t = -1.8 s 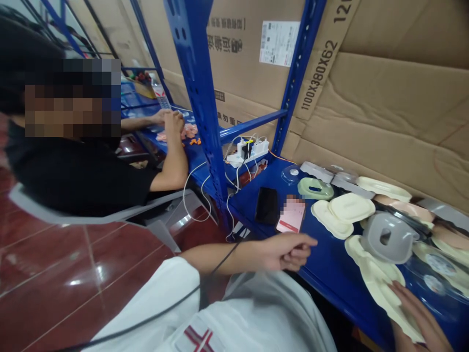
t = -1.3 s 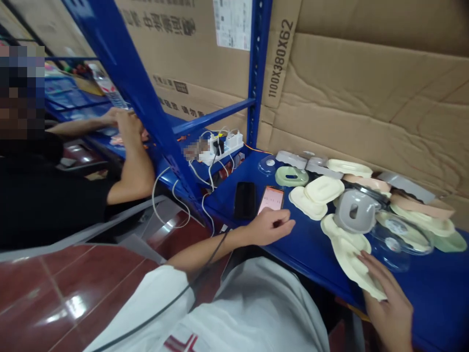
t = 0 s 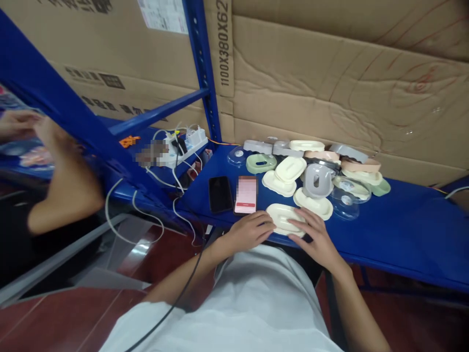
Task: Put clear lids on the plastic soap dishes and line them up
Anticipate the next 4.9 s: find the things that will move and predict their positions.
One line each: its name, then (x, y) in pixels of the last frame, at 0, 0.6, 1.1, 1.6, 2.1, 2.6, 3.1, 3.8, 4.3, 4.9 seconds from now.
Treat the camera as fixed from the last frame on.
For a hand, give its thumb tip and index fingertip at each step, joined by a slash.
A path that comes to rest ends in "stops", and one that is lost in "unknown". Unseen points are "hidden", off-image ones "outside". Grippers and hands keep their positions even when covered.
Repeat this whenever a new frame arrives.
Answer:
grey slotted soap dish: (318, 181) (318, 181) (316, 178) (296, 213) (286, 218) (287, 218) (288, 219) (289, 221) (334, 239) (398, 216)
clear plastic lid: (350, 189) (350, 189) (350, 189) (350, 189) (350, 189) (350, 189) (355, 187) (289, 216) (335, 235) (399, 213)
left hand: (273, 231)/(277, 229) (275, 235)/(274, 233) (279, 232)/(279, 232) (274, 229)/(279, 216) (275, 231)/(283, 228) (277, 233)/(283, 228) (279, 233)/(283, 229) (279, 234)/(283, 216) (273, 230)/(281, 220) (273, 228)/(278, 225)
right hand: (292, 234)/(287, 221) (309, 217)/(309, 204) (311, 195)/(319, 183) (314, 236)/(305, 225) (299, 239)/(290, 228) (319, 232)/(312, 221) (354, 195)/(361, 183) (301, 235)/(298, 214) (339, 258)/(346, 234) (328, 216)/(329, 199)

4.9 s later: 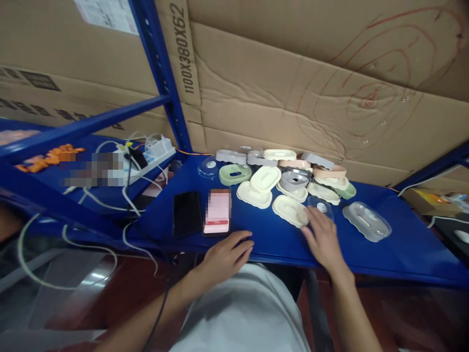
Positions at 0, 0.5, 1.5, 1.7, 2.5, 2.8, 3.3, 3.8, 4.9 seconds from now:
cream soap dish base: (290, 210) (277, 224) (267, 239) (264, 234) (262, 231) (262, 231) (265, 236) hidden hidden
grey slotted soap dish: (294, 181) (294, 181) (292, 187) (291, 183) (261, 221) (262, 228) (266, 233) (265, 236) (269, 237)
clear plastic lid: (321, 208) (321, 208) (321, 208) (321, 208) (321, 208) (321, 208) (325, 217) (264, 229) (269, 232)
left hand: (248, 248)/(254, 244) (253, 250)/(270, 238) (258, 252)/(260, 250) (255, 250)/(260, 244) (250, 247)/(259, 236) (252, 249)/(257, 244) (252, 250)/(255, 240) (254, 254)/(257, 228) (262, 253)/(268, 224)
right hand: (304, 226)/(304, 208) (308, 223)/(317, 207) (297, 196)/(292, 188) (295, 188)/(293, 183) (277, 248)/(270, 230) (281, 256)/(267, 241) (326, 228)/(330, 217) (277, 258)/(268, 240) (275, 262)/(272, 241)

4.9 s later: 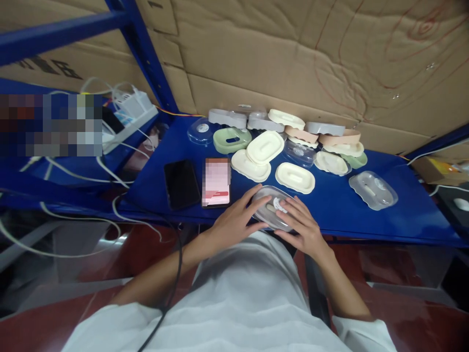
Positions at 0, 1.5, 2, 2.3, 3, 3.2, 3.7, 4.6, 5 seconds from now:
grey slotted soap dish: (274, 210) (352, 191) (359, 194) stops
clear plastic lid: (276, 206) (356, 187) (367, 185) stops
cream soap dish base: (295, 178) (295, 178) (280, 198) (280, 203) (282, 205) (280, 202) (277, 205) (275, 200) (276, 199)
pink slotted soap dish: (301, 136) (301, 136) (301, 136) (301, 136) (298, 139) (299, 138) (279, 192) stops
clear plastic lid: (300, 151) (300, 151) (300, 151) (300, 151) (300, 151) (300, 151) (300, 151) (300, 160) (296, 169)
left hand: (265, 224)/(272, 197) (267, 204)/(269, 191) (269, 214)/(271, 207) (266, 218)/(268, 213) (267, 219)/(269, 215) (266, 217)/(271, 207) (265, 211)/(273, 198) (263, 211)/(268, 186) (264, 212)/(267, 183)
right hand: (277, 232)/(276, 213) (348, 202)/(347, 185) (309, 185)/(306, 172) (302, 154)/(302, 142) (299, 142)/(302, 138) (301, 147)/(302, 142) (276, 216)/(266, 206) (299, 171)/(300, 156) (304, 172)/(301, 161)

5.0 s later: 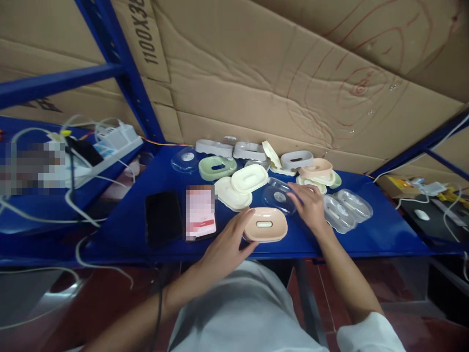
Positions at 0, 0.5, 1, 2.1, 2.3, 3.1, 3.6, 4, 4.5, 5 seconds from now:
pink slotted soap dish: (265, 224) (264, 227) (262, 226) (333, 220) (341, 211) (346, 211) stops
clear plastic lid: (281, 196) (264, 222) (262, 222) (333, 217) (342, 208) (346, 208) stops
cream soap dish base: (232, 195) (232, 195) (232, 195) (232, 195) (232, 195) (255, 221) (259, 228) (260, 228) (261, 231) (263, 230)
grey slotted soap dish: (297, 159) (297, 159) (297, 159) (297, 159) (297, 159) (297, 159) (297, 162) (290, 180) (262, 225) (262, 230)
cream soap dish base: (249, 178) (249, 178) (249, 178) (249, 178) (249, 178) (262, 190) (258, 186) stops
left hand: (253, 240)/(254, 210) (257, 241)/(256, 213) (258, 242)/(256, 216) (255, 241)/(260, 224) (253, 235)/(258, 217) (253, 237)/(258, 234) (256, 246)/(264, 238) (254, 242)/(259, 212) (257, 244)/(261, 223) (259, 246)/(257, 209)
right hand: (289, 196)/(285, 186) (271, 246)/(264, 230) (271, 242)/(262, 225) (333, 226)/(339, 208) (339, 217)/(351, 201) (273, 201)/(264, 193) (294, 170)/(288, 160) (289, 193)/(289, 185) (270, 242)/(258, 230) (301, 219)/(295, 209)

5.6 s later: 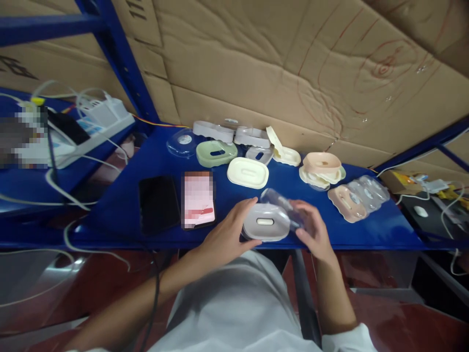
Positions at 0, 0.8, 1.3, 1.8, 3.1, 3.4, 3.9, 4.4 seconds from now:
grey slotted soap dish: (265, 222) (268, 228) (418, 213) (400, 224) stops
clear plastic lid: (282, 208) (268, 224) (421, 210) (402, 222) stops
cream soap dish base: (248, 173) (248, 173) (248, 173) (248, 173) (246, 192) (261, 213) (265, 219) (261, 212)
grey slotted soap dish: (259, 154) (259, 154) (259, 154) (259, 154) (261, 167) (266, 167) (267, 210) (263, 212)
left hand: (258, 239)/(258, 197) (258, 239)/(263, 206) (254, 228)/(261, 208) (255, 231)/(261, 216) (252, 225)/(260, 206) (249, 225)/(262, 214) (253, 227)/(263, 205) (251, 225)/(259, 214)
right hand: (294, 225)/(293, 205) (269, 247)/(269, 225) (395, 216)/(425, 214) (405, 213)/(426, 200) (270, 181)/(268, 172) (278, 176)/(271, 171) (266, 236)/(263, 216) (262, 181)/(261, 163)

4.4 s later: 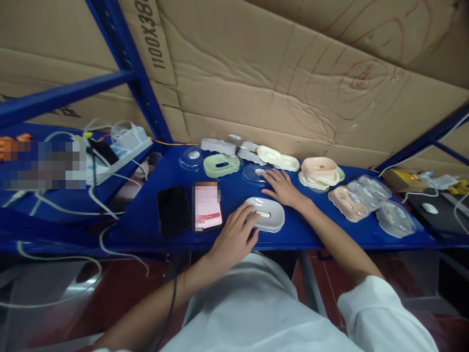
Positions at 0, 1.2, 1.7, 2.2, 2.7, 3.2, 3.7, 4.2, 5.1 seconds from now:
grey slotted soap dish: (265, 213) (264, 212) (332, 199) (379, 190) (383, 190) stops
clear plastic lid: (257, 174) (264, 207) (338, 194) (380, 186) (385, 187) stops
pink slotted soap dish: (319, 167) (319, 167) (319, 167) (319, 167) (318, 165) (261, 207) stops
cream soap dish base: (313, 182) (313, 182) (313, 182) (313, 182) (313, 182) (313, 182) (313, 182) (309, 177) (279, 185)
left hand: (255, 227)/(262, 217) (258, 227)/(260, 207) (257, 227)/(261, 210) (257, 228)/(260, 217) (256, 226)/(260, 210) (258, 227)/(260, 205) (255, 226)/(258, 217) (255, 225)/(258, 217) (252, 224)/(256, 221)
right hand: (264, 188)/(262, 172) (274, 229)/(270, 209) unknown

